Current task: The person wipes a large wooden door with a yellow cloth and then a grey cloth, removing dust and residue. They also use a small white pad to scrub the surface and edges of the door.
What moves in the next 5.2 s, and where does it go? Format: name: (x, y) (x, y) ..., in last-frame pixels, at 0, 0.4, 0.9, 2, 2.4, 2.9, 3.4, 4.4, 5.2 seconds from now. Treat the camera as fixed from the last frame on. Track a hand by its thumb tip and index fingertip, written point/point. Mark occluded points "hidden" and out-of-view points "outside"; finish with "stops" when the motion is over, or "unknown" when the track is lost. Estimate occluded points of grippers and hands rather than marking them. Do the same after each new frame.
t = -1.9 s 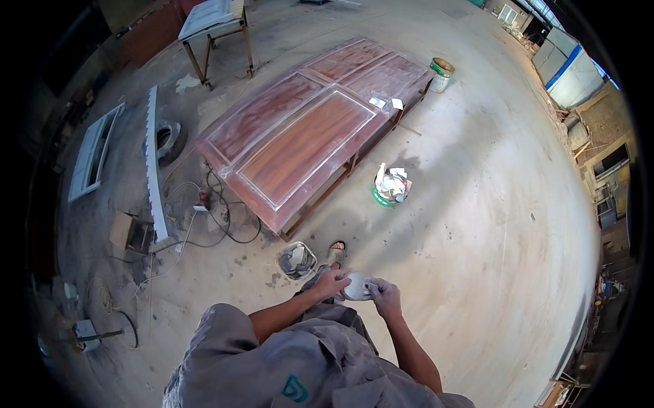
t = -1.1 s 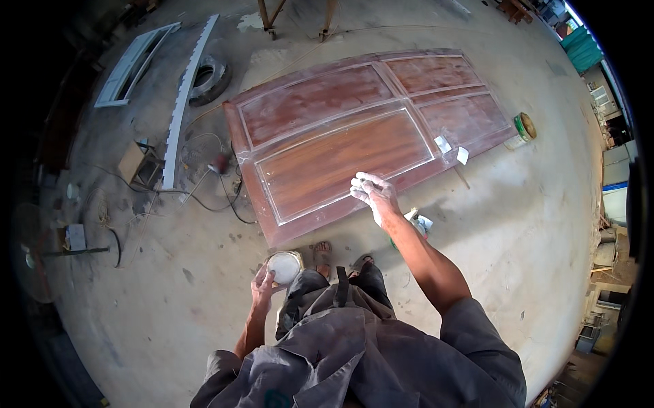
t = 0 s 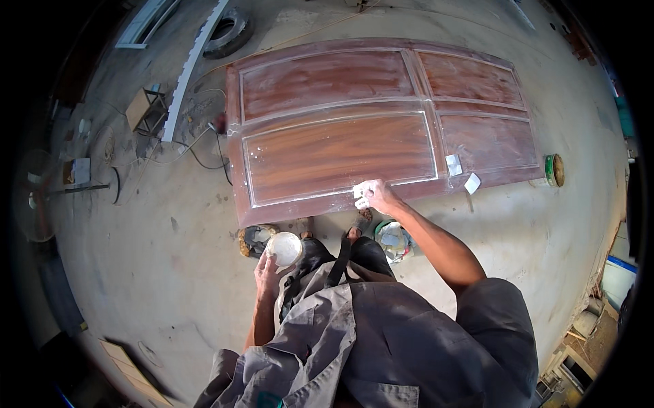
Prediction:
small round tub of white powder: (284, 249) (241, 249) (232, 257) (235, 213) (215, 219) (260, 164) (316, 95) (341, 86) (341, 86)
crumpled yellow cloth: (393, 226) (393, 226) (393, 226) (393, 226) (393, 226) (393, 226) (386, 233) (418, 220) (406, 176)
left hand: (273, 254)/(274, 243) (238, 255)/(241, 245) (233, 265)/(235, 255) (232, 226)/(234, 217) (213, 230)/(213, 222) (251, 174)/(254, 169) (304, 99)/(301, 100) (345, 142)/(344, 134) (395, 177)/(391, 176)
right hand: (363, 193)/(355, 190) (283, 168)/(277, 163) (308, 125)/(307, 116) (342, 154)/(337, 145) (292, 207)/(291, 198) (353, 221)/(356, 218) (381, 238)/(384, 235) (417, 228)/(424, 228) (422, 171)/(420, 162)

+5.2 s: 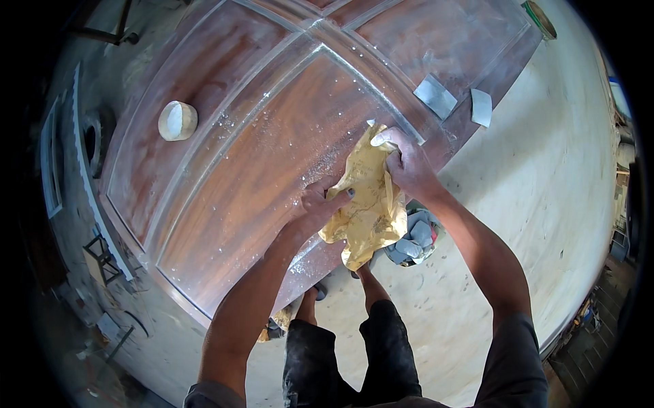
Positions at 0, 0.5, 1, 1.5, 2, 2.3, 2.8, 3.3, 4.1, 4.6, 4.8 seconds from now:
crumpled yellow cloth: (366, 200) (363, 156) (405, 157) (361, 115) (353, 98) (365, 100) (350, 68) (237, 155) (251, 144) (348, 78) (270, 159)
left hand: (353, 193)/(347, 187) (325, 188)/(320, 181) (174, 163)/(160, 159) stops
right hand: (393, 152)/(379, 139) (341, 161)/(349, 125) (404, 149)/(402, 124) (361, 101)/(359, 77) (351, 89)/(355, 64) (361, 86)/(370, 64) (342, 64)/(342, 41) (236, 165)/(231, 147) (241, 160)/(237, 135) (314, 98)/(318, 70) (254, 193)/(247, 163)

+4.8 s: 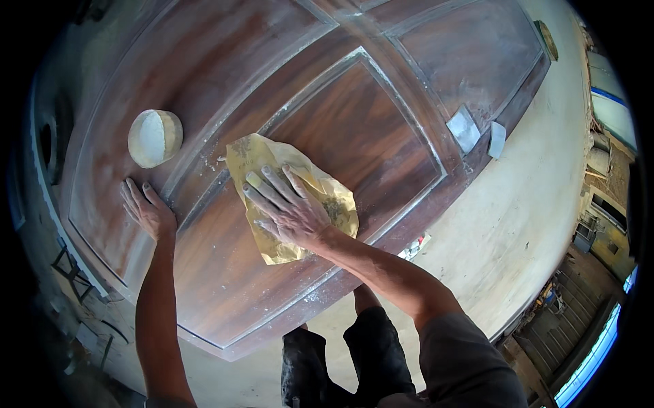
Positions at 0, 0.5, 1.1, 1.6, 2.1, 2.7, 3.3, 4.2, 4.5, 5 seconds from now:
crumpled yellow cloth: (290, 199) (352, 173) (342, 209) (338, 253) (399, 207) (322, 275) (381, 197) (261, 157) (196, 226) (254, 181)
left hand: (146, 191)/(126, 183) (139, 189)/(120, 182) (139, 182)/(121, 175) (138, 185)/(120, 179) (140, 181)/(121, 175) (138, 179)/(120, 171) (132, 245)/(117, 234) (174, 326)/(179, 321) stops
right hand: (258, 225)/(249, 191) (324, 188)/(323, 148) (309, 227)/(310, 195) (314, 260)/(345, 235) (383, 201)/(417, 182) (308, 285)/(318, 256) (344, 202)/(357, 172) (216, 187)/(207, 154) (192, 231)/(171, 206) (238, 176)/(220, 147)

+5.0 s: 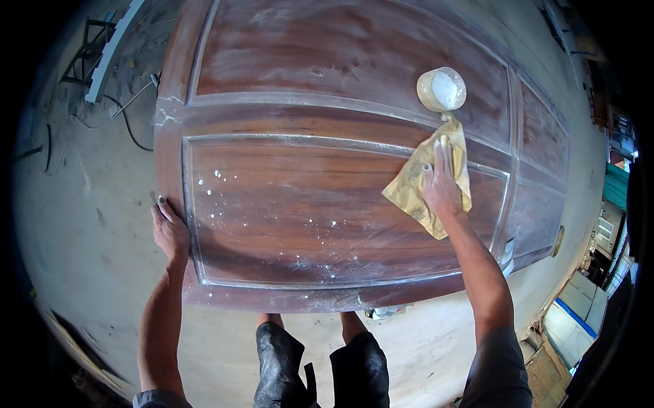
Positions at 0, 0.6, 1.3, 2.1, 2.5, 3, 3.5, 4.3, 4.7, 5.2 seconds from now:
crumpled yellow cloth: (432, 181) (405, 186) (455, 197) (438, 217) (398, 228) (411, 245) (424, 253) (302, 267) (250, 274) (313, 267)
left hand: (161, 200)/(165, 203) (164, 197)/(166, 198) (160, 193)/(160, 194) (153, 196)/(153, 199) (155, 193)/(156, 196) (154, 193)/(154, 196) (156, 189)/(154, 190) (165, 189)/(165, 196) (164, 187)/(163, 190) (160, 182)/(158, 185)
right hand: (426, 167)/(438, 141) (388, 176)/(402, 151) (453, 166)/(469, 156) (433, 206)/(447, 183) (386, 230)/(395, 204) (395, 258)/(410, 230) (408, 280)/(404, 253) (313, 284)/(294, 272) (259, 293)/(244, 275) (284, 292)/(291, 267)

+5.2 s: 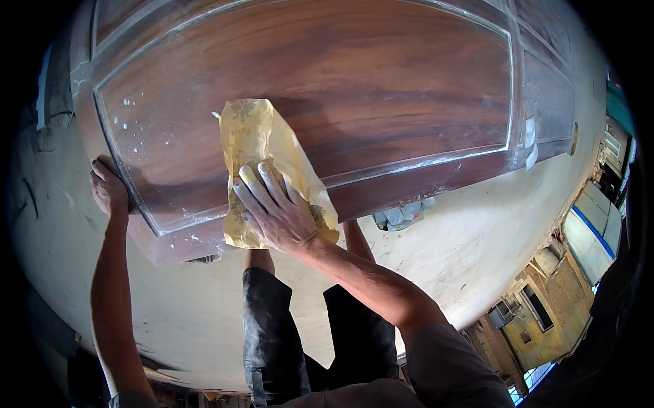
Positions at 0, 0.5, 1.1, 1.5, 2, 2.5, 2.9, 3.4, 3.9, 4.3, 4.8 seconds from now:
crumpled yellow cloth: (270, 178) (248, 197) (402, 41) (306, 164) (169, 223) (197, 196) (196, 165) (286, 124) (200, 94) (187, 80) (137, 171)
left hand: (95, 160)/(100, 165) (89, 168)/(92, 171) (367, 154)/(326, 115) (359, 166)/(316, 132) (185, 201)/(154, 206) (231, 172)/(189, 176) (235, 145)/(190, 138) (332, 129)/(291, 91) (232, 93)/(198, 64) (217, 77)/(182, 51) (152, 162)/(126, 155)
right hand: (245, 221)/(240, 186) (230, 229)/(229, 193) (383, 61)/(387, 25) (392, 101)/(370, 64) (401, 29)/(413, 8) (405, 33)/(416, 10) (404, 35)/(416, 11) (408, 42)/(420, 15) (407, 43)/(419, 15) (410, 48)/(422, 19) (405, 43)/(416, 15)

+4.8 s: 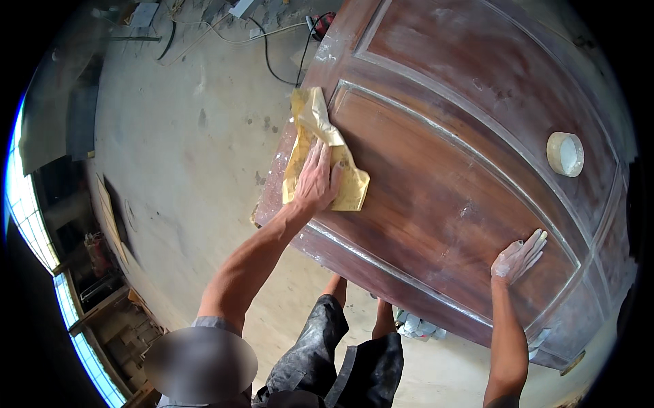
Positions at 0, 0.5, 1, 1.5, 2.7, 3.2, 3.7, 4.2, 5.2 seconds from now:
crumpled yellow cloth: (321, 158) (344, 127) (296, 189) (295, 154) (283, 201) (314, 133) (271, 186) (378, 272) (455, 315)
left hand: (337, 167)/(323, 139) (369, 135)/(345, 104) (318, 201)/(297, 173) (318, 164)/(300, 134) (304, 211)/(284, 187) (335, 149)/(324, 117) (293, 185)/(273, 164) (388, 295)/(378, 266) (410, 241)/(421, 215)

